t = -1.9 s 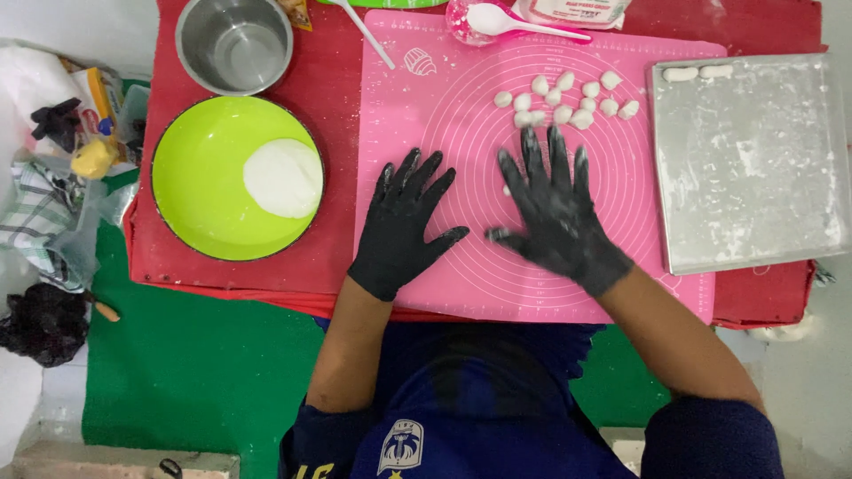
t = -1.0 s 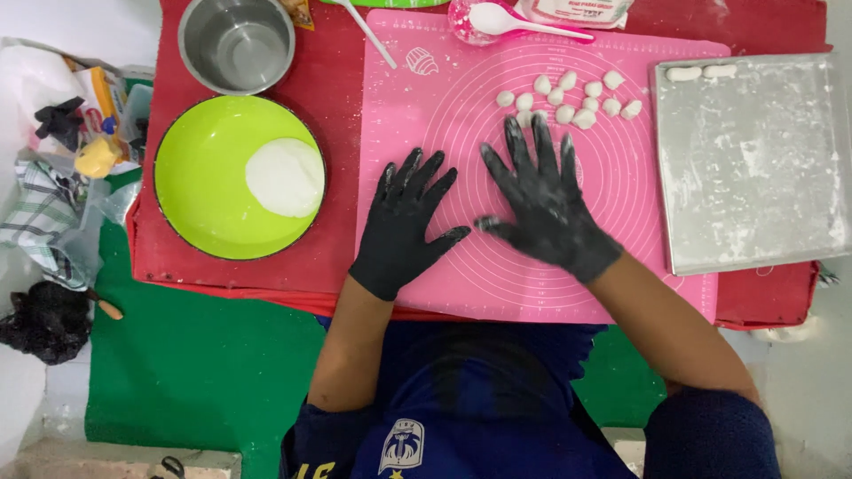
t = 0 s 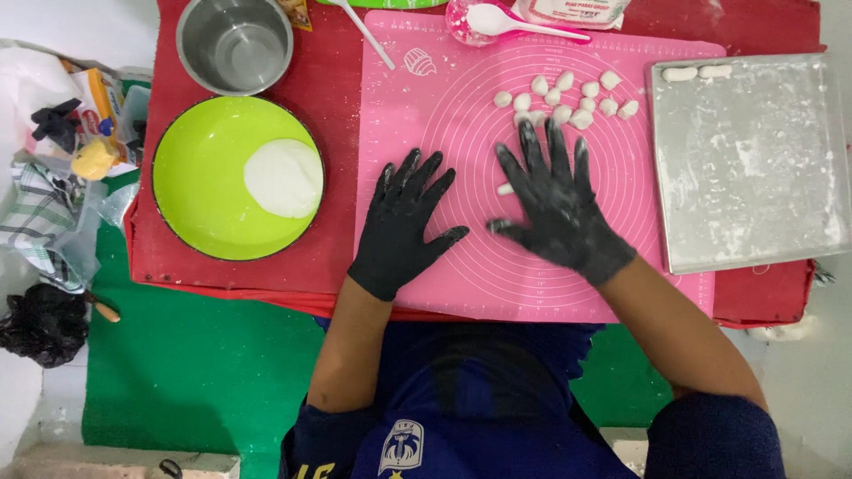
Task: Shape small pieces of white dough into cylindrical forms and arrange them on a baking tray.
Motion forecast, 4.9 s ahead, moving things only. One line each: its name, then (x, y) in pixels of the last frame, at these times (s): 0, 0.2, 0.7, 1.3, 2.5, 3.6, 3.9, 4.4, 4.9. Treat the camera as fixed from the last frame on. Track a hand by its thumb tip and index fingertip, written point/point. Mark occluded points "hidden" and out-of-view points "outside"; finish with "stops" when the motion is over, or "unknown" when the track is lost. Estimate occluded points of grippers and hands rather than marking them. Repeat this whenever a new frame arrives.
white dough piece: (509, 189) (522, 215) (511, 189) (532, 220) (732, 113) (676, 89) stops
right hand: (486, 230)/(499, 146) (510, 292)/(524, 204) (487, 211)/(510, 129) (548, 245)/(550, 201) (731, 108)/(740, 98) (703, 86)/(700, 77) (709, 84)/(703, 73) (698, 92)/(700, 78) (613, 148)/(619, 113)

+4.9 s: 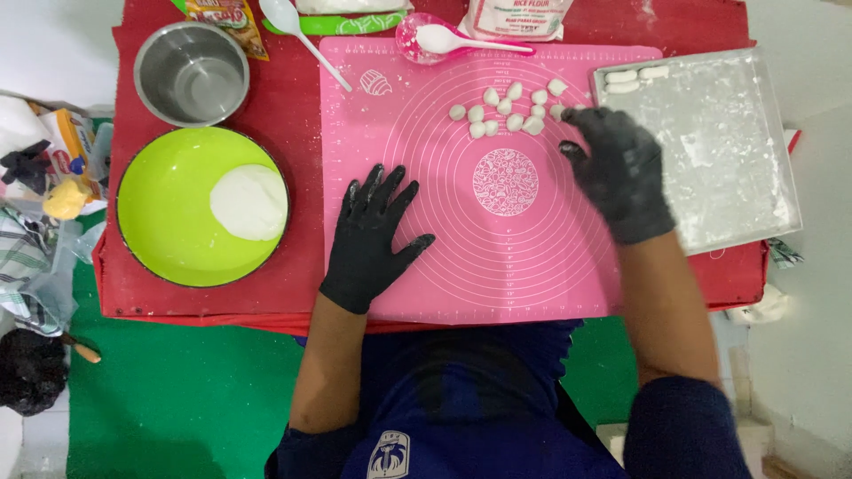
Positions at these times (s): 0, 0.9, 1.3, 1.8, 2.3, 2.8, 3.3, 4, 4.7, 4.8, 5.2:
white dough piece: (558, 112) (540, 135) (476, 125) (463, 143) (464, 143) (474, 151) (475, 161) (476, 156) (467, 150) (467, 153) (481, 161)
left hand: (434, 236)/(420, 179) (436, 236)/(431, 188) (462, 135)/(465, 102) (460, 142)/(463, 104) (473, 149)/(479, 122) (469, 149)/(471, 111) (462, 157)/(472, 110) (469, 158)/(471, 108) (473, 164)/(478, 118) (477, 162)/(484, 119) (478, 158)/(485, 109)
right hand: (566, 146)/(567, 112) (530, 145)/(535, 114) (476, 133)/(475, 115) (471, 153)/(471, 134) (467, 151)/(469, 136) (465, 161)/(470, 135) (472, 161)/(476, 132) (470, 151)/(474, 132) (479, 167)/(477, 158) (482, 169)/(479, 160) (481, 157)/(482, 141)

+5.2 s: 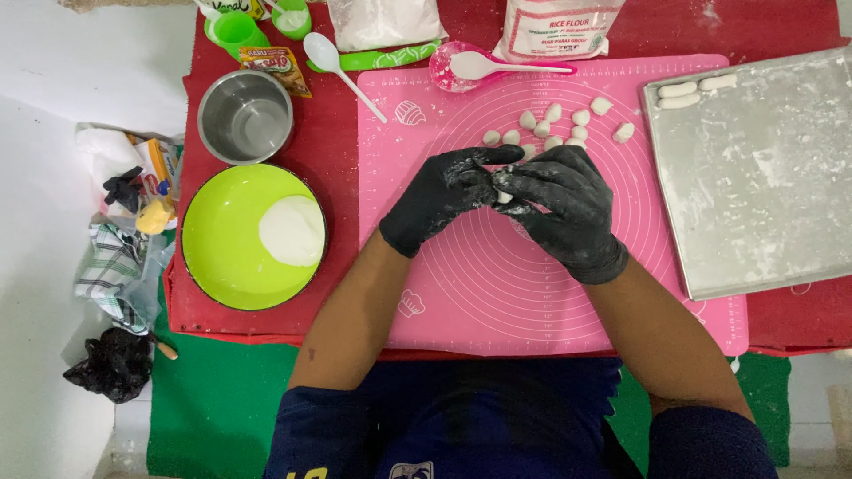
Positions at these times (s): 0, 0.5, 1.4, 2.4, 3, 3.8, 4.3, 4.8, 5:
white dough piece: (505, 196) (506, 186) (526, 174) hidden hidden hidden hidden hidden hidden
left hand: (503, 191)/(510, 142) (502, 189)/(503, 144) (493, 170)/(500, 123) (459, 150)/(453, 124) (461, 153)/(455, 126) (457, 152)/(454, 127) stops
right hand: (502, 194)/(502, 179) (506, 191)/(501, 169) (520, 186)/(522, 164) (477, 214)/(465, 205) (475, 206)/(463, 196) (454, 225)/(448, 211) (446, 255)/(425, 259) (444, 256)/(427, 235) (440, 260)/(429, 253)

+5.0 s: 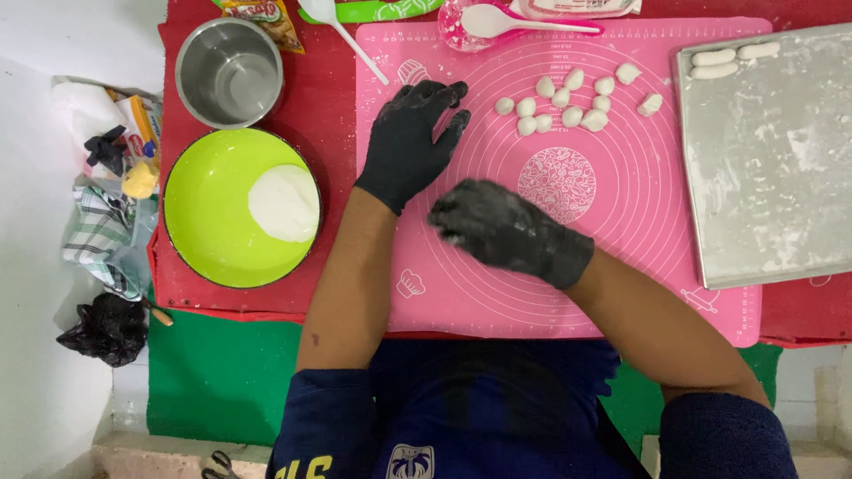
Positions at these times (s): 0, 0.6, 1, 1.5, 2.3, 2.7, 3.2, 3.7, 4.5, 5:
white dough piece: hidden hidden hidden hidden (482, 191) (480, 199) (476, 208) (473, 217) (511, 218) (533, 219)
right hand: (446, 235)/(435, 226) (475, 269)/(475, 263) (473, 237)/(442, 230) (461, 231)/(436, 230) (479, 196)/(480, 185) (475, 206)/(450, 197) (455, 197)/(426, 193) (472, 204)/(464, 205) (502, 209)/(501, 219) (539, 221)/(526, 216)

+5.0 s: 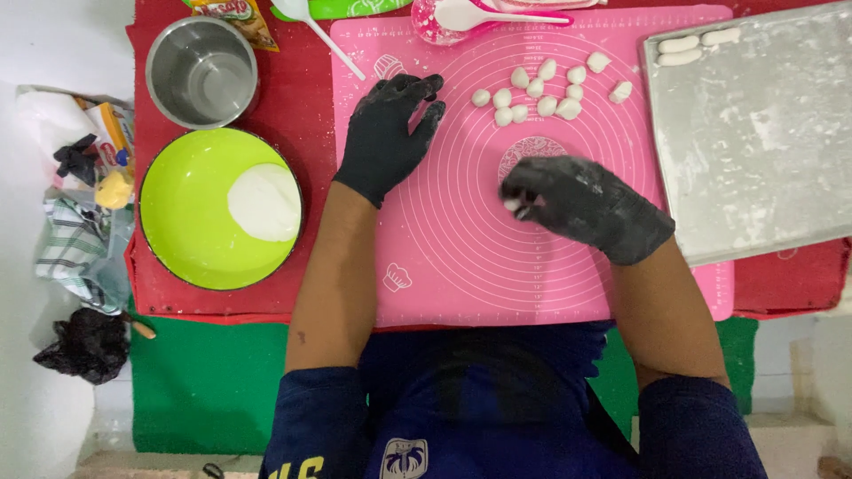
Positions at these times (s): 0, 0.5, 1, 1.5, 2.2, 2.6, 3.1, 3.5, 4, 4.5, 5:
white dough piece: (513, 204) hidden hidden hidden (569, 209) (574, 199) (587, 187) (546, 170) hidden hidden hidden
right hand: (519, 205)/(505, 201) (542, 216)/(514, 217) (540, 221)/(525, 209) (558, 229)/(544, 217) (576, 212)/(569, 198) (584, 199)/(572, 185) (597, 191)/(588, 177) (562, 168)/(543, 159) (531, 189)/(519, 169) (569, 191)/(549, 176) (623, 139)/(610, 130)

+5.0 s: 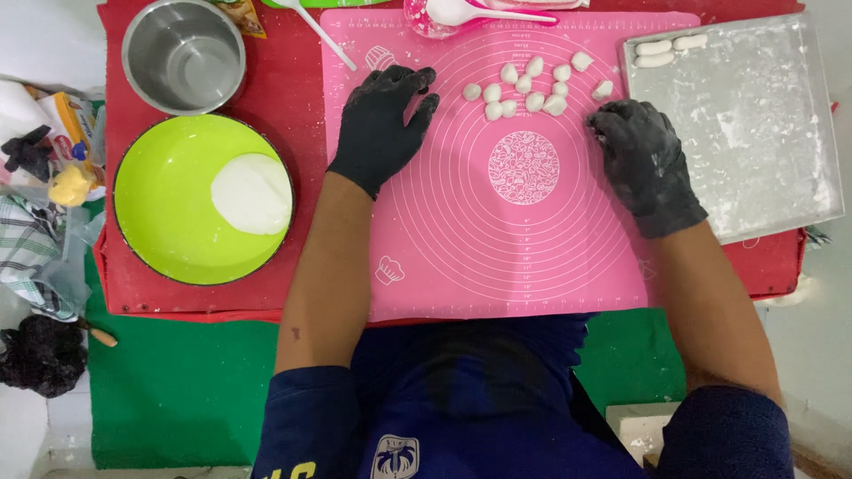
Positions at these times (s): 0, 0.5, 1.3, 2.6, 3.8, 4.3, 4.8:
white dough piece: hidden hidden (578, 193) (513, 193) hidden hidden hidden
right hand: (604, 127)/(592, 118) (610, 156)/(590, 144) (578, 200)/(569, 188) (517, 193)/(509, 181) (505, 275)/(518, 197) (468, 218)/(486, 136) (486, 255)/(496, 174)

